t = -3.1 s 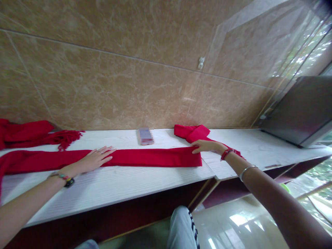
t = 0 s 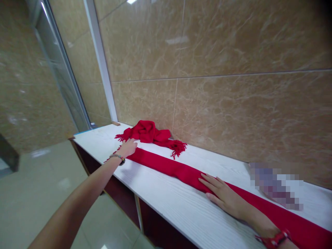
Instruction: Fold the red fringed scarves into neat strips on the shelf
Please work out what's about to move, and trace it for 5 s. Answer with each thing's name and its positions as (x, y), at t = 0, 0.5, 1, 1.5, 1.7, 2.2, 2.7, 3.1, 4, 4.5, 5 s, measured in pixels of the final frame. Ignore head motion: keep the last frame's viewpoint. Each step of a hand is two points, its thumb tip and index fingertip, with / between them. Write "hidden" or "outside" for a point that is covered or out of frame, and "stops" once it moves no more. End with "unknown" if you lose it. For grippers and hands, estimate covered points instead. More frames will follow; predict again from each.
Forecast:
red fringed scarf: (210, 184) (215, 187) (215, 187) (219, 188) (216, 185) (212, 185) (206, 182) (208, 183) (209, 184) stops
left hand: (141, 149)/(142, 149) (141, 158)/(144, 152) (156, 168)/(160, 160) (142, 158)/(143, 152) (139, 155)/(138, 150) (124, 148)/(123, 146) (122, 148)/(123, 149) (127, 154)/(131, 151) (130, 157)/(131, 157) (129, 155)/(129, 156) (130, 158)/(130, 158)
right hand: (206, 195)/(198, 180) (205, 199)/(195, 187) (172, 182)/(166, 173) (175, 182)/(171, 170) (176, 182)/(172, 171) (175, 182)/(171, 172) (175, 183)/(171, 172) (175, 183)/(171, 172) (153, 166)/(152, 168) stops

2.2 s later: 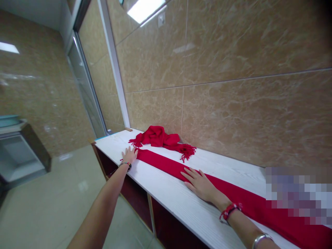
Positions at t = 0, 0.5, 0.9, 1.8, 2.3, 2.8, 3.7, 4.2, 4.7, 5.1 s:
red fringed scarf: (223, 188) (217, 186) (218, 186) (219, 187) (218, 189) (219, 189) (217, 189) (223, 190) (219, 185) (228, 188)
left hand: (137, 151)/(136, 149) (135, 151)/(136, 152) (139, 157)/(143, 154) (143, 159)/(143, 159) (141, 157)/(142, 158) (142, 160)/(143, 160) (145, 159)/(149, 157) (148, 161)/(152, 156) (179, 169)/(181, 162) (216, 177)/(215, 167)
right hand: (184, 183)/(181, 174) (184, 184)/(180, 174) (184, 184)/(180, 174) (163, 168)/(162, 170) (163, 168)/(161, 169) (162, 167)/(161, 169) (159, 172)/(153, 167) (165, 174)/(163, 164) (239, 208)/(236, 191) outside/(328, 230)

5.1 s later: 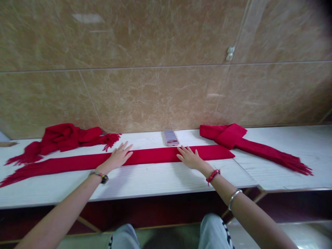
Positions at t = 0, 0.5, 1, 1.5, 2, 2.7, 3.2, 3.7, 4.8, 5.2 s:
left hand: (130, 154)/(131, 147) (145, 160)/(149, 154) (152, 161)/(156, 161) (149, 160)/(156, 161) (150, 164)/(155, 164) (159, 163)/(166, 161) (177, 163)/(183, 158) (177, 165)/(183, 161) (198, 157)/(200, 159) (196, 162)/(202, 164)
right hand: (178, 158)/(176, 152) (214, 158)/(208, 154) (176, 161)/(175, 162) (176, 161)/(175, 161) (177, 161)/(177, 163) (193, 164)/(186, 158) (222, 148)/(222, 148) unknown

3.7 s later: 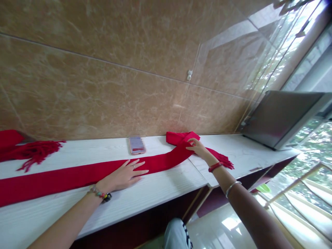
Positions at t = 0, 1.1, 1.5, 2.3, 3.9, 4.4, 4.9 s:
red fringed scarf: (86, 176) (96, 173) (96, 174) (95, 174) (73, 177) (74, 178) (79, 176)
left hand: (142, 179)/(149, 172) (164, 166)/(166, 168) (162, 172)/(167, 173) (166, 174)/(174, 171) (145, 172)/(143, 162) (134, 174)/(138, 166) (134, 178)/(132, 171)

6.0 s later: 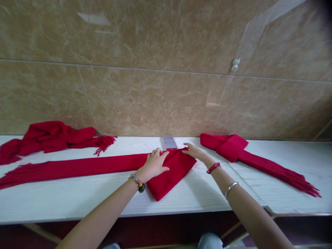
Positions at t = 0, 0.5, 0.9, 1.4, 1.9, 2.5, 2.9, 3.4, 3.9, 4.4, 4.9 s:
red fringed scarf: (131, 163) (132, 162) (130, 162) (127, 162) (125, 162) (124, 162) (138, 158) (140, 157) (138, 156) (139, 157) (141, 156)
left hand: (169, 167)/(169, 152) (174, 167)/(177, 154) (170, 165)/(172, 154) (171, 167)/(174, 166) (163, 171)/(168, 169) (158, 171)/(162, 168) (167, 161)/(167, 152) (173, 170)/(177, 158) (174, 174)/(180, 166) (173, 169)/(171, 161) (168, 168)/(165, 165)
right hand: (183, 151)/(182, 145) (183, 149)/(183, 145) (183, 149)/(183, 146) (184, 144)/(179, 146) (177, 154)/(178, 144) (177, 156)/(178, 146) (193, 147)/(194, 141) (185, 153)/(186, 145) (194, 149)/(192, 141) (188, 148)/(185, 148) (186, 151)/(188, 152)

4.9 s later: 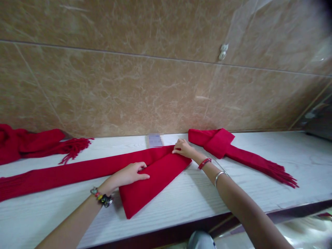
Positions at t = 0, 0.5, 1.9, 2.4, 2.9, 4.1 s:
red fringed scarf: (118, 163) (121, 162) (130, 162) (128, 165) (127, 164) (144, 171)
left hand: (150, 176)/(148, 172) (154, 182)/(156, 157) (152, 213)/(164, 187) (134, 192)/(146, 183) (53, 179)/(60, 169) (138, 165)/(143, 158)
right hand: (172, 151)/(174, 152) (170, 156)/(167, 144) (163, 171)/(157, 155) (164, 168)/(159, 155) (109, 186)/(102, 181) (153, 173)/(147, 171)

